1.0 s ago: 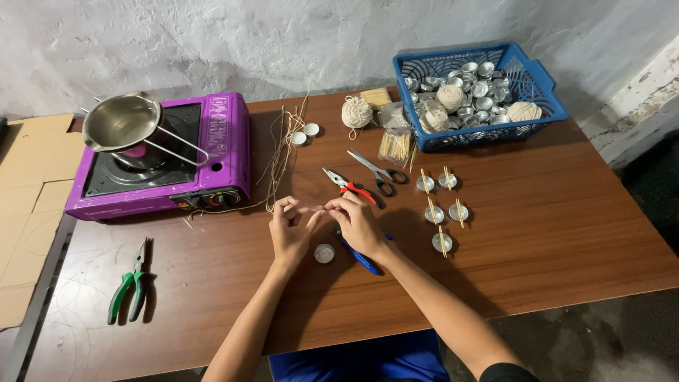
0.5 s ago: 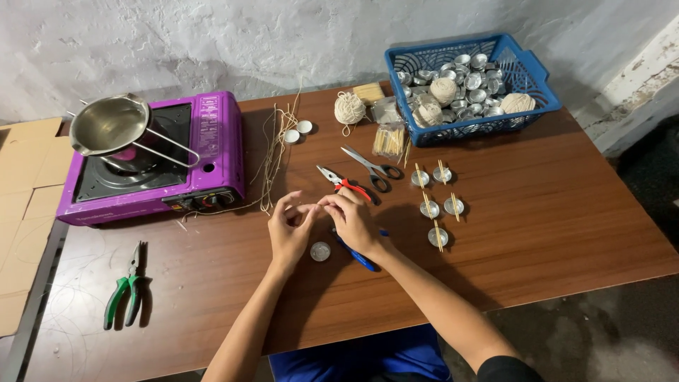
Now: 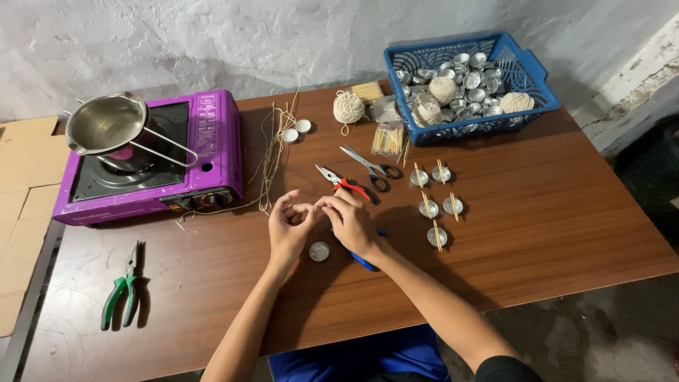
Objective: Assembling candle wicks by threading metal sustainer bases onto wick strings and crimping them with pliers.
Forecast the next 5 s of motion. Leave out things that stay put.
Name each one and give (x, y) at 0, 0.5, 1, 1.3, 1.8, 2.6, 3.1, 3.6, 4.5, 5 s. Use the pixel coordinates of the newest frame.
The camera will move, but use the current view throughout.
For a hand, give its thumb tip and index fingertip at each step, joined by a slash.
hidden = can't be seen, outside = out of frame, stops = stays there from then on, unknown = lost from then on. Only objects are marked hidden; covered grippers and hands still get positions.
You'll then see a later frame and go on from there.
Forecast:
pair of thin wooden sticks: (316, 207) (316, 208) (318, 211) (319, 214) (321, 210) (330, 212) (317, 204) (316, 208) (317, 207) (322, 203)
left hand: (317, 209)/(300, 194) (317, 210)/(302, 193) (318, 211)/(302, 191) (318, 212)/(302, 191) (316, 209)/(301, 193) (316, 208)/(304, 192) (314, 208)/(299, 187) (311, 209)/(297, 186) (313, 209)/(294, 191) (294, 204)/(288, 191)
right hand: (323, 207)/(318, 205) (322, 210)/(318, 206) (320, 216)/(319, 203) (320, 217)/(320, 203) (322, 212)/(320, 206) (318, 221)/(322, 200) (319, 205)/(316, 201) (316, 208)/(315, 203) (316, 210)/(315, 206) (325, 205)/(324, 200)

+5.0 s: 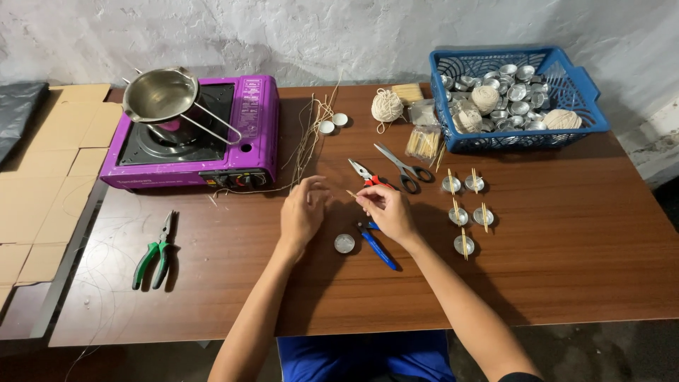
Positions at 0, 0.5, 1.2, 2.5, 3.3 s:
pair of thin wooden sticks: (355, 196) (352, 202) (349, 207) (348, 205) (340, 195)
left hand: (328, 194)/(323, 181) (350, 204)/(350, 198) (350, 207)/(349, 206) (346, 206)/(347, 202) (340, 196)/(342, 189)
right hand: (359, 199)/(358, 194) (354, 203)/(355, 197) (350, 209)/(351, 205) (353, 210)/(350, 202) (369, 201)/(386, 192)

